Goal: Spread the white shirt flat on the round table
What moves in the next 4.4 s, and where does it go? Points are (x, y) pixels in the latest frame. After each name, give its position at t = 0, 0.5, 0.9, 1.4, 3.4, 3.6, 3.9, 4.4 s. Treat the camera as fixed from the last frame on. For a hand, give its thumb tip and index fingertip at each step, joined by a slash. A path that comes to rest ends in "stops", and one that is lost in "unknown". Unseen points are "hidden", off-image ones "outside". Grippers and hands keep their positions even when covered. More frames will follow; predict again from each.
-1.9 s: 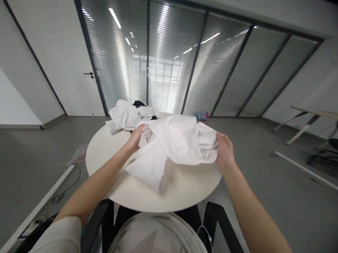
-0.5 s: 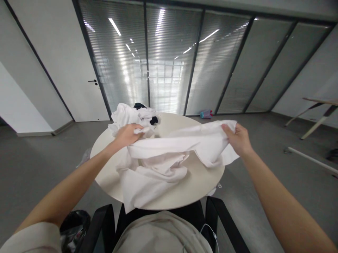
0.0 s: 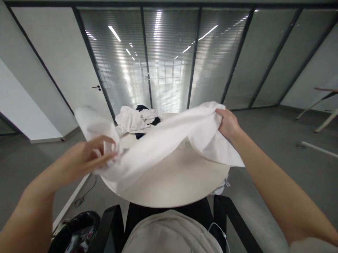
white button-up shirt: (164, 139) (162, 161) (161, 167) (156, 169) (163, 75) (171, 100) (175, 165) (169, 166)
left hand: (113, 155)/(114, 143) (165, 126)/(168, 128) (155, 131)/(154, 132) (140, 145)/(145, 134) (87, 44)/outside (108, 44)/outside unknown
right hand: (214, 110)/(212, 109) (194, 120)/(194, 125) (173, 145)/(169, 148) (170, 141)/(171, 139) unknown

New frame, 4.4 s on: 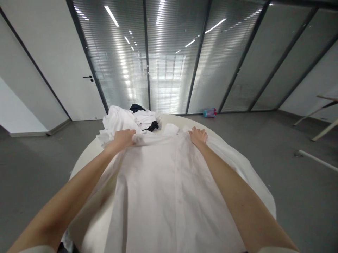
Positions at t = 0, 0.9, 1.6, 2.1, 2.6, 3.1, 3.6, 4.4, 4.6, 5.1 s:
white button-up shirt: (166, 188) (173, 187) (173, 187) (173, 187) (171, 188) (170, 188) (170, 190) (168, 184) stops
left hand: (138, 142)/(136, 134) (175, 147)/(173, 139) (173, 149)/(172, 141) (174, 148)/(172, 142) (117, 155)/(117, 147) (71, 150)/(72, 155) (133, 140)/(137, 139) (144, 136)/(145, 135) (136, 138)/(135, 139) (134, 142)/(131, 143)
right hand: (190, 132)/(193, 131) (246, 166)/(246, 161) (272, 142)/(277, 147) unknown

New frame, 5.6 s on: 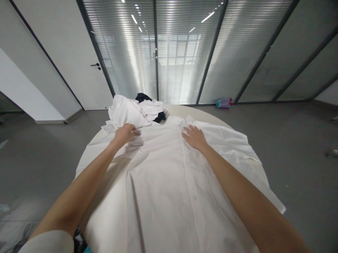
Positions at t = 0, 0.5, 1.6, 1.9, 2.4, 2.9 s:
white button-up shirt: (172, 179) (172, 179) (179, 178) (178, 179) (174, 172) (176, 186)
left hand: (136, 133)/(135, 131) (136, 132)/(135, 131) outside outside unknown
right hand: (183, 133)/(184, 128) (182, 134)/(184, 128) (244, 155)/(245, 158) (269, 209)/(269, 207) (268, 176)/(270, 178) (279, 178)/(276, 181)

